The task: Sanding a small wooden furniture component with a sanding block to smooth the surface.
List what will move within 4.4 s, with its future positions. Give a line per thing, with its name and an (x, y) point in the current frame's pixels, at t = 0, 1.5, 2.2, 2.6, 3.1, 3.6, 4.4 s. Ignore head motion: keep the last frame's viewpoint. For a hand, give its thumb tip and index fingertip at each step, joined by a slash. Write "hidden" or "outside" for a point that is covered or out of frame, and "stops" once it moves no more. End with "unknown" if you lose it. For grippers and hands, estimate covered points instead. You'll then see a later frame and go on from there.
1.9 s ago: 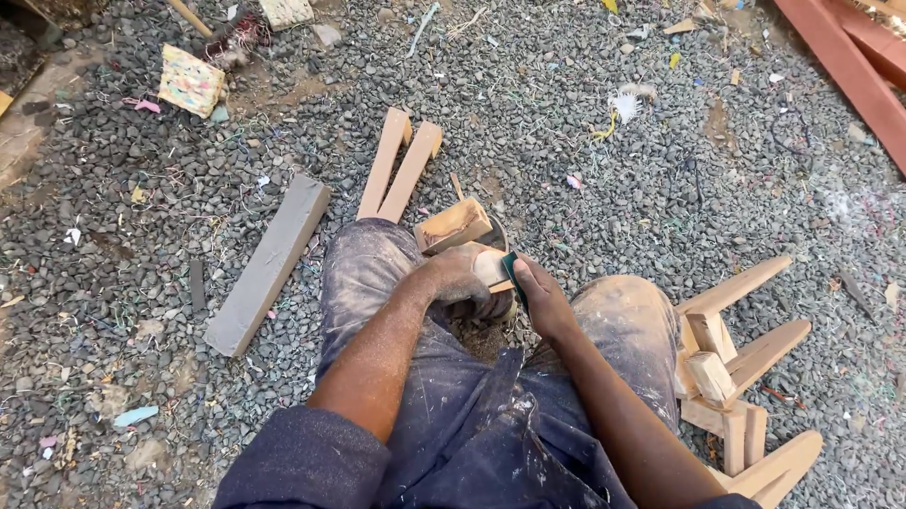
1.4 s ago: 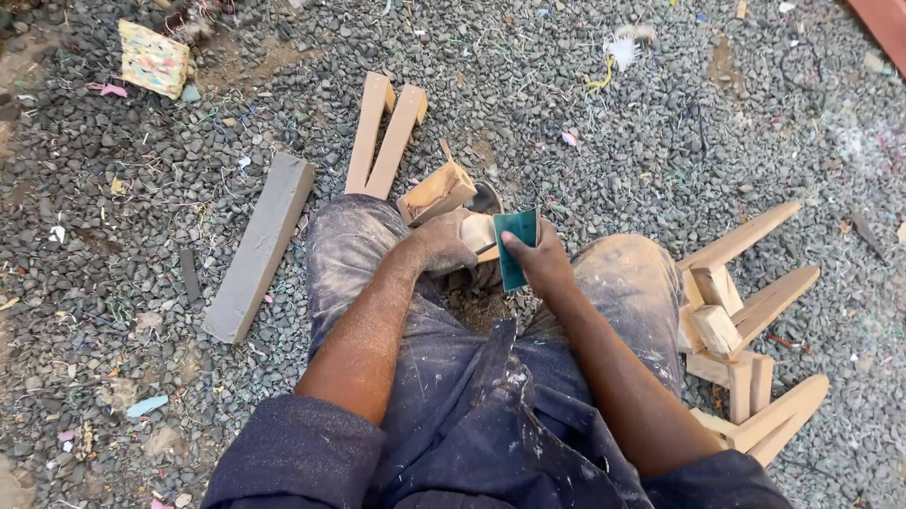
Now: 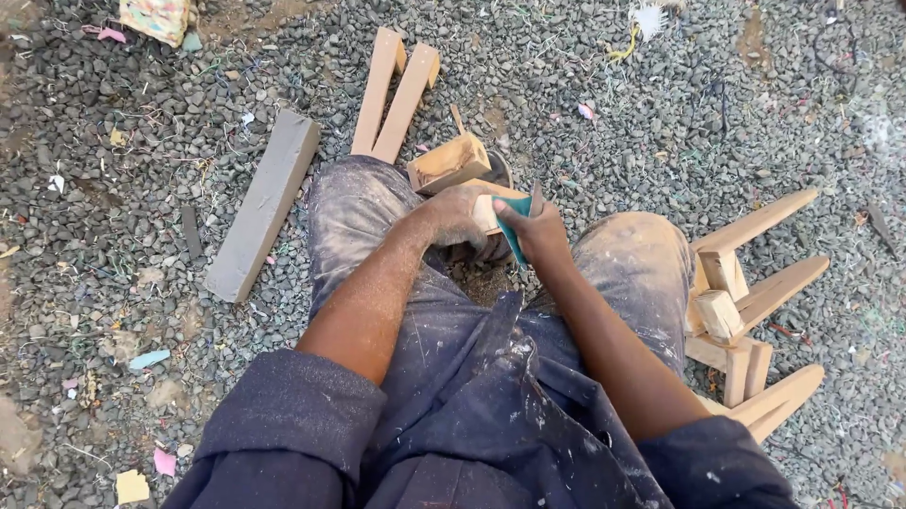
folded green-backed sandpaper: (514, 223) (496, 225) (501, 219) (516, 197) (494, 211) (502, 209) (507, 220)
left hand: (484, 244)/(499, 200) (478, 248)/(486, 207) (479, 244)/(488, 208) (479, 242)/(486, 209) (477, 239)/(485, 208) (477, 240)/(482, 215) (489, 242)/(493, 200)
right hand: (488, 205)/(518, 212) (482, 205)/(515, 192) (496, 198)/(520, 191) (498, 206)/(517, 184) (506, 217)/(488, 193) (513, 212)/(492, 190) (507, 197)/(496, 206)

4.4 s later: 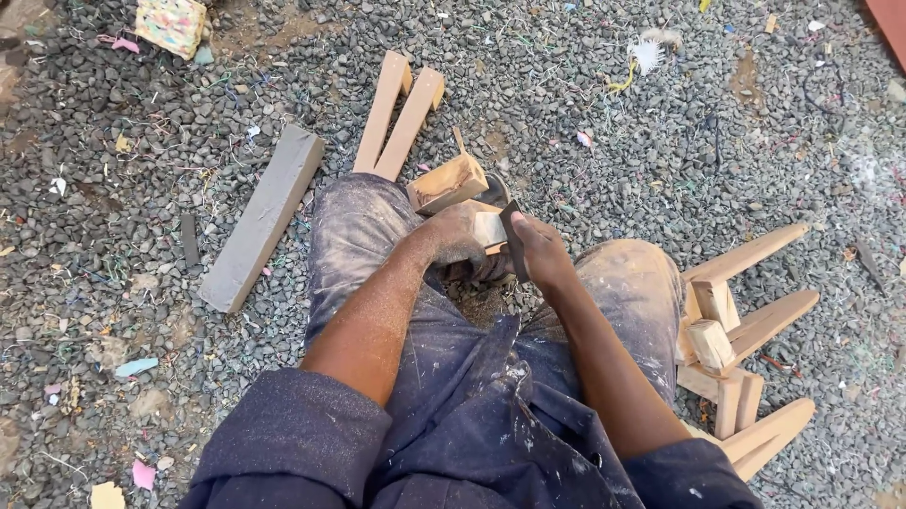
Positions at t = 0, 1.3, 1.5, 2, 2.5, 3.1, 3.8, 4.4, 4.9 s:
left hand: (494, 259)/(500, 218) (484, 261)/(493, 221) (485, 262)/(493, 221) (485, 260)/(492, 222) (485, 258)/(493, 221) (479, 260)/(489, 222) stops
right hand: (516, 217)/(504, 224) (516, 217)/(517, 215) (514, 225)/(511, 224) (514, 226)/(525, 220) (515, 225)/(516, 215) (531, 225)/(526, 210) (528, 229)/(523, 211) (526, 234)/(520, 215) (511, 230)/(508, 220)

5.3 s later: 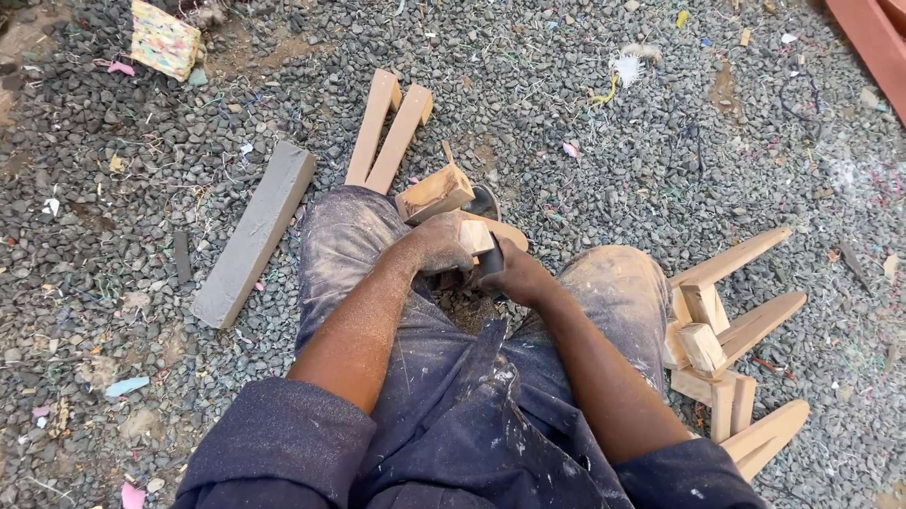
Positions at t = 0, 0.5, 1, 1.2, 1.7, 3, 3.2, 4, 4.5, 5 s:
wooden furniture component: (464, 219) (466, 216) (446, 192) (441, 186) (436, 190) (443, 185) (436, 183) (457, 215) (454, 212) (463, 214)
folded green-backed sandpaper: (490, 259) (504, 209) (499, 207) (496, 204) (484, 206) (491, 205) (496, 214) (505, 223) (492, 238) (495, 221)
left hand: (473, 264)/(479, 231) (479, 270)/(480, 221) (499, 239)/(492, 202) (493, 237)/(490, 199) (489, 229)/(482, 211) (496, 213)/(491, 185) (493, 207)/(487, 186) (474, 260)/(475, 221) (488, 262)/(490, 224) (478, 265)/(477, 233)
right hand: (475, 290)/(485, 245) (497, 237)/(521, 198) (482, 242)/(505, 205) (480, 240)/(497, 207) (488, 238)/(497, 205) (495, 227)/(503, 216) (496, 231)/(505, 226) (500, 230)/(505, 224) (487, 250)/(497, 241) (486, 229)/(497, 221)

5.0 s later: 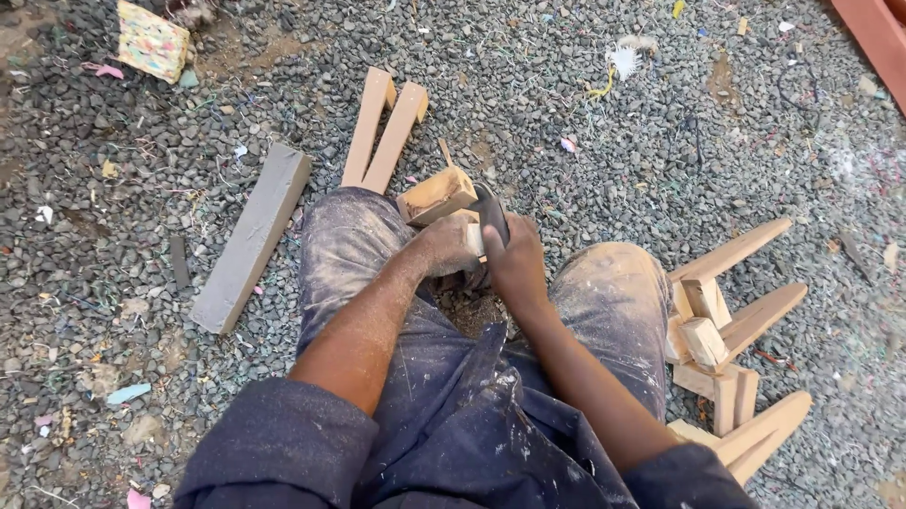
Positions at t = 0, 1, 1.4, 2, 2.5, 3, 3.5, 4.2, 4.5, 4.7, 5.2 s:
folded green-backed sandpaper: (493, 223) (483, 237) (488, 222) (483, 225) (501, 239) (498, 247) (499, 248) (501, 242) (502, 253) (501, 237) (517, 232)
left hand: (477, 266)/(474, 234) (483, 261)/(480, 227) (479, 268)/(477, 238) (479, 266)/(478, 236) (468, 268)/(477, 223) stops
right hand: (484, 231)/(495, 223) (476, 246)/(489, 235) (481, 233)/(494, 219) (473, 237)/(486, 224) (507, 227)/(505, 239) (500, 235)/(495, 252) (496, 233)/(491, 222) (499, 223)/(496, 231) (496, 233)/(497, 231) (490, 220)/(490, 228) (502, 224)/(521, 209)

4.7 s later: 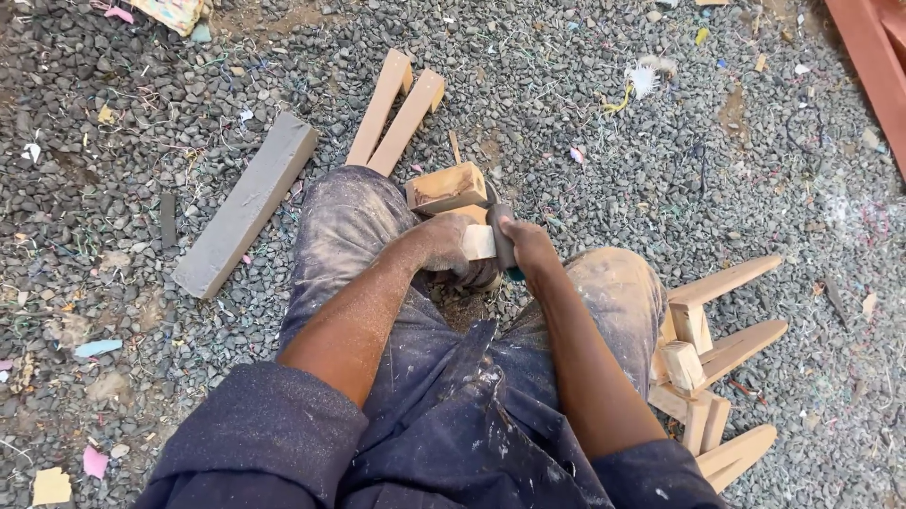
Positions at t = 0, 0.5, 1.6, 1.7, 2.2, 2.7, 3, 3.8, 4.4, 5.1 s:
folded green-backed sandpaper: (504, 239) (522, 235) (496, 241) (496, 240) (500, 234) (469, 244) (474, 244) (499, 232) (516, 246) (491, 241)
left hand: (460, 272)/(476, 237) (464, 268)/(476, 234) (466, 264)/(479, 234) (465, 264)/(478, 236) (461, 270)/(475, 232) (467, 257)/(474, 234) (468, 254)/(477, 231) (468, 260)/(472, 220) stops
right hand: (496, 220)/(494, 228) (508, 226)/(528, 213) (495, 257)/(491, 228) (494, 259)/(491, 233) (497, 264)/(494, 213) (480, 296)/(480, 230) (483, 296)/(484, 228) (494, 256)/(504, 220) (521, 259)/(521, 235) (493, 270)/(490, 222)

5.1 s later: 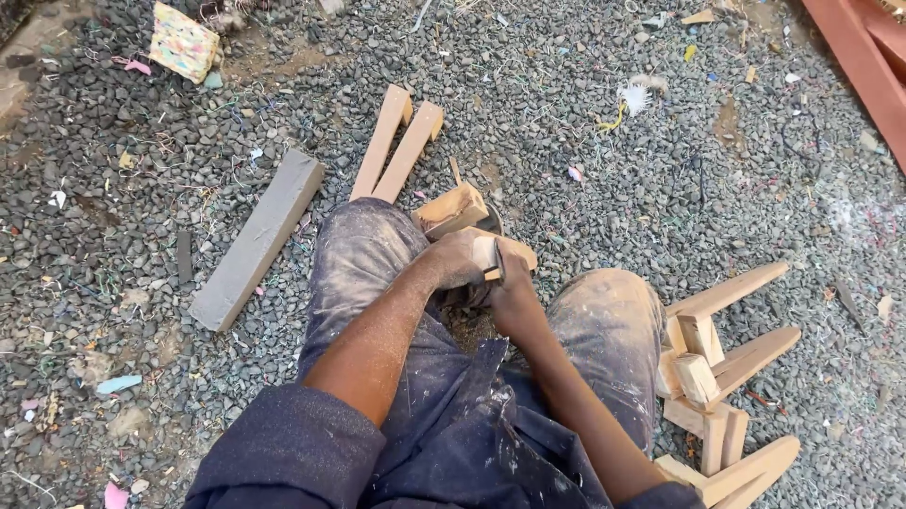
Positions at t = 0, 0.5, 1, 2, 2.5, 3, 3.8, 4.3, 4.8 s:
folded green-backed sandpaper: (498, 263) (495, 262) (504, 246) (487, 257) (506, 267) (505, 267) (498, 255) (486, 267) (475, 267)
left hand: (480, 279)/(483, 244) (480, 263)/(479, 239) (482, 266)/(484, 234) (474, 258)/(476, 233) (475, 268)/(472, 232) (471, 275)/(471, 237) (460, 272)/(473, 241) (462, 269)/(471, 241) (456, 264)/(469, 239)
right hand: (502, 291)/(496, 245) (508, 301)/(505, 227) (508, 284)/(508, 225) (484, 282)/(485, 229) (503, 288)/(503, 253) (504, 299)/(491, 256) (498, 274)/(501, 233) (491, 298)/(491, 255) (485, 301)/(483, 256)

